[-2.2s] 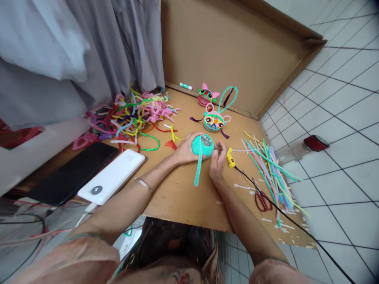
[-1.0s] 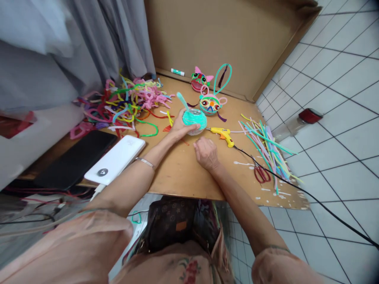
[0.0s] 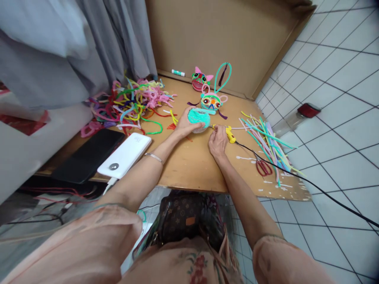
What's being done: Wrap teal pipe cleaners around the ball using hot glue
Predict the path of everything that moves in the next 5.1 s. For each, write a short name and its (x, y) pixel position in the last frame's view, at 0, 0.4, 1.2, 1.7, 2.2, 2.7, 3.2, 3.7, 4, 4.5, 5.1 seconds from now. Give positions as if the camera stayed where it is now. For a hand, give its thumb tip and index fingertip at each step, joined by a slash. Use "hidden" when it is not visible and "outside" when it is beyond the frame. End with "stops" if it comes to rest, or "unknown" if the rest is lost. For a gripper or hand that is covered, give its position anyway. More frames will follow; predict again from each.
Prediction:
ball wrapped in teal pipe cleaner: (199, 119) (199, 119) (200, 121) (201, 122) (203, 122) (204, 124) (204, 125) (192, 116) (195, 117) (195, 119) (203, 127)
yellow hot glue gun: (229, 133) (229, 133) (229, 133) (229, 133) (229, 133) (229, 133) (229, 133) (229, 133) (223, 127) (227, 121) (228, 109)
left hand: (203, 125)/(196, 106) (203, 126)/(196, 107) (204, 128)/(198, 110) (205, 130)/(200, 112) (206, 133)/(203, 113) (206, 134)/(204, 114) (206, 136)/(207, 116) unknown
right hand: (215, 133)/(212, 129) (214, 133)/(211, 127) (214, 133)/(212, 125) (214, 133)/(211, 126) (214, 130)/(211, 126) (208, 131)/(211, 125) (208, 110)/(206, 116) (199, 113)/(195, 104) (220, 124)/(229, 125) (226, 127)/(230, 128) (227, 118)/(234, 112)

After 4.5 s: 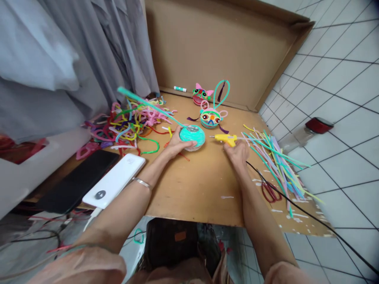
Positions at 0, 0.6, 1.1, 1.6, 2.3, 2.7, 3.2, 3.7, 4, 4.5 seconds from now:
ball wrapped in teal pipe cleaner: (192, 137) (201, 146) stops
yellow hot glue gun: (227, 139) (226, 129) (224, 129) stops
left hand: (197, 143)/(190, 127) (201, 157)/(201, 136) (200, 158)/(203, 136) stops
right hand: (226, 144)/(231, 144) (226, 137)/(234, 130) (225, 137)/(232, 129) (223, 138)/(230, 129) stops

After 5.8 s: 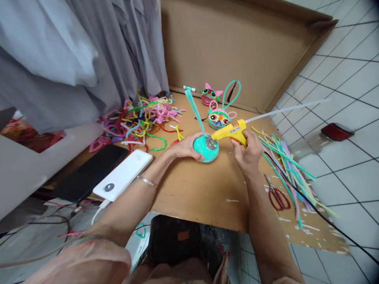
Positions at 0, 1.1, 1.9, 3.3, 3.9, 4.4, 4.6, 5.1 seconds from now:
yellow hot glue gun: (232, 131) (230, 131) (236, 136) (241, 154) stops
right hand: (233, 140)/(238, 133) (231, 141)/(237, 134) (235, 140)/(239, 140) (215, 134)/(214, 136) (214, 141)/(217, 143) (213, 144)/(214, 147) stops

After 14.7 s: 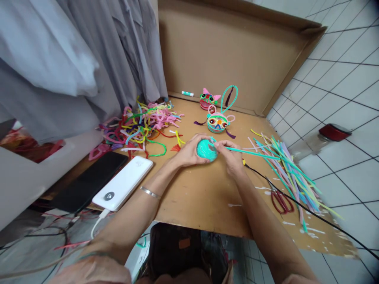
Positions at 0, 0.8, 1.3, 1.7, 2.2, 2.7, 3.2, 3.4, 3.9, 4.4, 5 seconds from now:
ball wrapped in teal pipe cleaner: (207, 150) (202, 144) (197, 141) (200, 148) (199, 149) stops
yellow hot glue gun: (243, 161) (243, 161) (231, 149) (235, 132) (221, 119) (221, 123) (220, 123) stops
left hand: (209, 162)/(210, 139) (205, 150)/(200, 134) (199, 146)/(196, 130) (198, 154)/(203, 136) (195, 156)/(202, 137) (195, 157)/(202, 138) stops
right hand: (215, 143)/(217, 147) (235, 136)/(234, 136) (229, 152)/(237, 154) (235, 140)/(240, 136) (225, 128)/(230, 120) (223, 129)/(228, 121) (221, 129)/(226, 122) stops

